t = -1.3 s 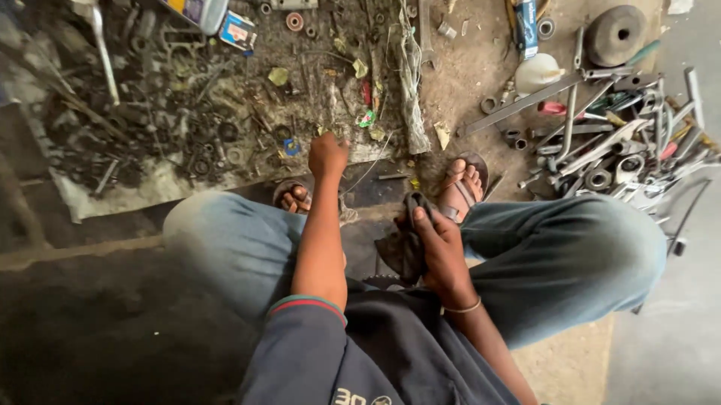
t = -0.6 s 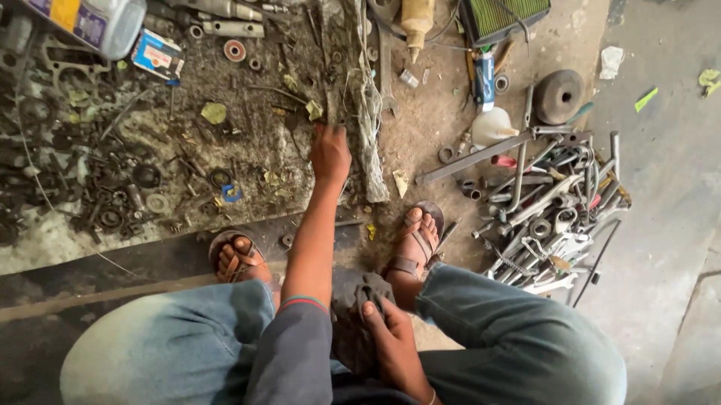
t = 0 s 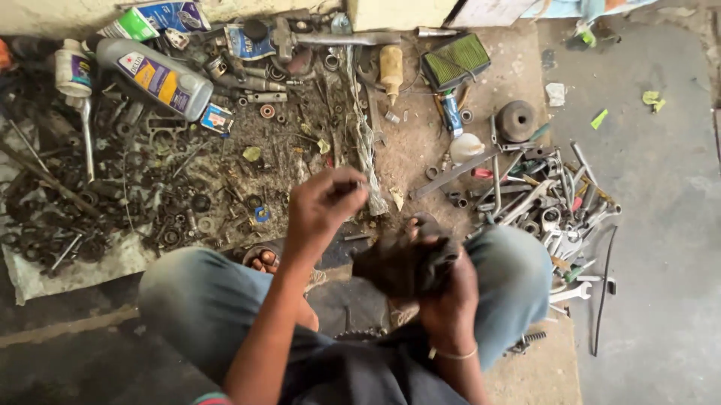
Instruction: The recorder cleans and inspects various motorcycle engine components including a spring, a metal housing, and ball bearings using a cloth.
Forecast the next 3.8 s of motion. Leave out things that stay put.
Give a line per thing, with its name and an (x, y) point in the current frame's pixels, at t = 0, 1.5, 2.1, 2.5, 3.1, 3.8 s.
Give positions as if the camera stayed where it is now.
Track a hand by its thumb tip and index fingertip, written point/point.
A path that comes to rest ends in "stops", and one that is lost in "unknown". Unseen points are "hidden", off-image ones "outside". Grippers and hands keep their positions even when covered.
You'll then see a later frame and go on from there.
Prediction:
dark grey cloth: (406, 264) (400, 309) (430, 322) (436, 314) (397, 324) (363, 332)
left hand: (363, 196)/(364, 190) (363, 343)/(341, 332) (353, 336)/(333, 358) (323, 350)/(318, 347) (645, 343)/(645, 288) (243, 140)/(243, 160)
right hand: (467, 253)/(438, 241) (370, 358)/(360, 332) (397, 347)/(390, 329) (427, 341)/(424, 322) (335, 367)/(327, 343) (356, 332)/(356, 322)

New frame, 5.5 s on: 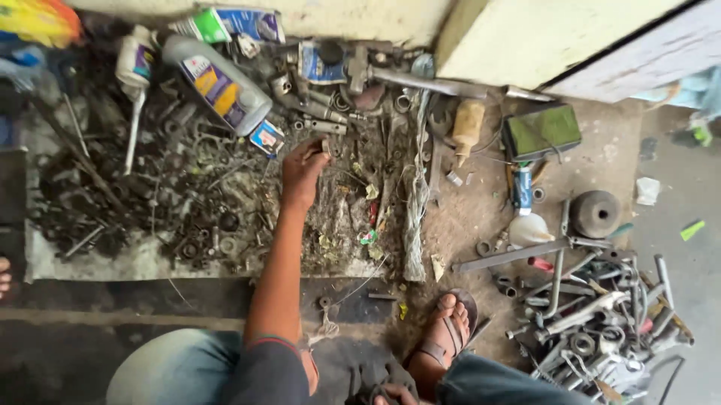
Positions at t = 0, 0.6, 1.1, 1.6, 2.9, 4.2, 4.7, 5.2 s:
dark grey cloth: (377, 394) outside outside outside (537, 404) (563, 404) outside outside
steel ball bearing: (324, 147) outside outside outside outside outside outside outside
left hand: (327, 152)/(327, 136) outside/(472, 337) outside/(476, 353) (454, 395)/(470, 337) outside/(474, 356) outside/(464, 347) outside/(482, 377) outside/(469, 375)
right hand: (382, 389)/(386, 383) outside/(621, 392) outside (476, 399)/(495, 387) (494, 391)/(505, 368) outside/(548, 387) outside outside

